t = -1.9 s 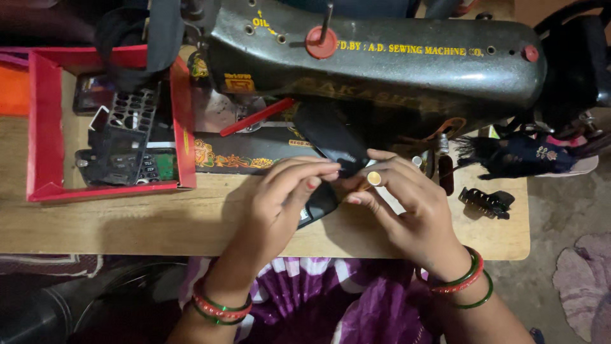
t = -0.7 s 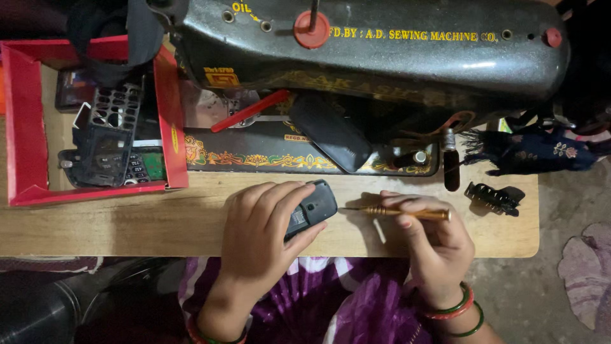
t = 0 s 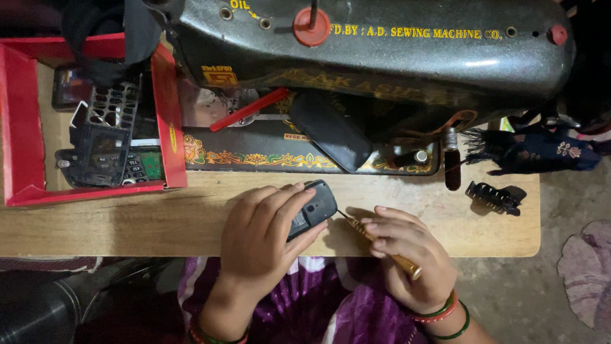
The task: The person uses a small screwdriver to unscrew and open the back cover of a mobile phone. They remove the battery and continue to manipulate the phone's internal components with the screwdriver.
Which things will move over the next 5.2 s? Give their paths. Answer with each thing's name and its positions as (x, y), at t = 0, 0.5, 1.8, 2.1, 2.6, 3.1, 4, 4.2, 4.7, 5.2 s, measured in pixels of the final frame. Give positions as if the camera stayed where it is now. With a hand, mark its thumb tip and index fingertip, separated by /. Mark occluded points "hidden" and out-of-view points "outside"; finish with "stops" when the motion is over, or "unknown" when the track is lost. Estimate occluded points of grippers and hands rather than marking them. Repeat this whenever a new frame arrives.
small black mobile phone: (299, 212) (298, 213) (282, 194) (280, 191) (277, 191) stops
small gold screwdriver: (380, 245) (375, 238) (340, 193) (341, 191) (348, 191) (332, 198) (331, 194) (337, 197) (340, 190) (343, 187)
left hand: (322, 223)/(307, 191) (318, 225)/(308, 193) (317, 196)/(322, 183) (316, 194)/(331, 184) (324, 197)/(340, 186) (324, 205)/(328, 193) (323, 199)/(333, 186) (325, 198)/(320, 186) (320, 195)/(325, 186) (320, 197)/(336, 191)
right hand: (377, 240)/(383, 240) (369, 238)/(367, 231) (357, 211)/(333, 194) (348, 205)/(355, 178) (370, 211)/(331, 171) (359, 208)/(324, 180) (346, 203)/(317, 170) (330, 206)/(322, 193) (326, 213)/(327, 171) (348, 196)/(332, 168)

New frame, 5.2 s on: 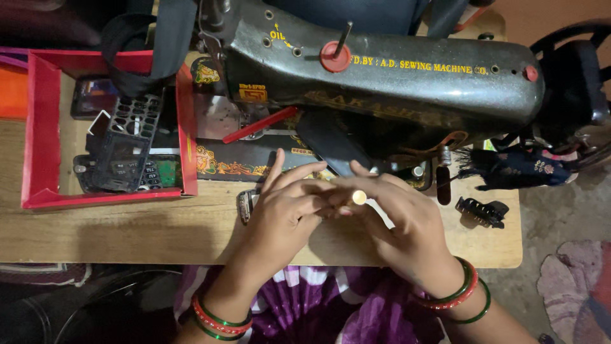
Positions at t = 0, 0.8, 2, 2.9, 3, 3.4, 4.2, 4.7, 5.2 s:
left hand: (326, 209)/(341, 203) (317, 208)/(335, 196) (315, 211)/(342, 196) (334, 209)/(332, 198) (337, 209)/(327, 197) (331, 207)/(338, 197) (336, 209)/(335, 201) (332, 208)/(335, 195) (334, 211)/(331, 184)
right hand: (354, 207)/(342, 180) (342, 210)/(326, 168) (349, 206)/(336, 185) (341, 223)/(341, 185) (339, 213)/(343, 194) (354, 205)/(337, 182) (345, 214)/(338, 179) (345, 205)/(339, 186) (342, 203)/(339, 185)

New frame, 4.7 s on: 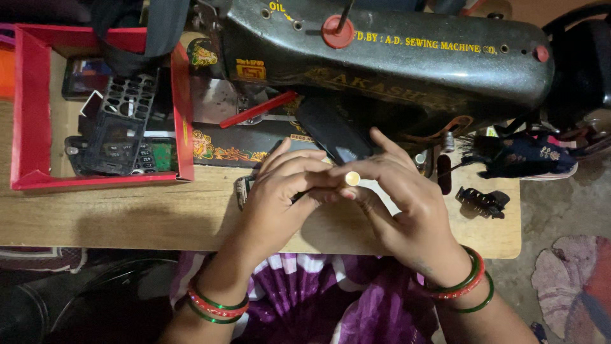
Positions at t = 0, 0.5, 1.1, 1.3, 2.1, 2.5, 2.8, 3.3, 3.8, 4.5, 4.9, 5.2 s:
small black mobile phone: (282, 188) (280, 188) (284, 184) (287, 184) (292, 186) (291, 199) (292, 201) (292, 205) (294, 199) (293, 193) stops
small gold screwdriver: (346, 183) (350, 182) (402, 178) (416, 200) (392, 214) (394, 216) (383, 220) (391, 215) (390, 210) (402, 207) stops
left hand: (332, 194)/(336, 182) (335, 198)/(332, 170) (316, 166)/(323, 141) (304, 158)/(316, 136) (327, 204)/(296, 157) (323, 214)/(303, 182) (323, 214)/(301, 180) (322, 215)/(297, 181) (331, 220)/(307, 176) (288, 171)/(287, 166) (321, 125)/(326, 123) (313, 122)/(314, 113)
right hand: (347, 191)/(341, 171) (344, 189)/(342, 170) (417, 182)/(419, 157) (404, 202)/(408, 174) (394, 211)/(390, 202) (399, 226)/(415, 224) (385, 229)/(402, 226) (399, 225)/(418, 221) (407, 211)/(418, 209) (417, 208)/(429, 208) stops

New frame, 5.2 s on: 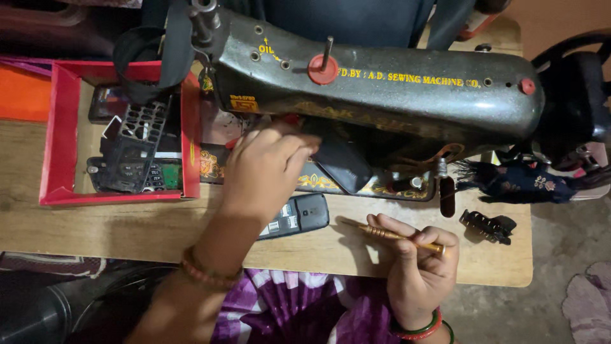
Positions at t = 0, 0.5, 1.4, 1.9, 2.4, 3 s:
small black mobile phone: (288, 217) (288, 231) (290, 236) (291, 239) (291, 242) (289, 234)
small gold screwdriver: (394, 236) (392, 238) (377, 248) (364, 247) (343, 219) (340, 200)
left hand: (308, 151)/(310, 143) (314, 251)/(302, 207) (309, 253)/(299, 212) (308, 261)/(301, 216) (309, 263)/(290, 222) (322, 221)/(315, 173)
right hand: (406, 239)/(419, 237) (405, 241)/(416, 237) (384, 256)/(402, 251) (358, 244)/(374, 244) (340, 235)/(340, 214) (337, 209)/(335, 193)

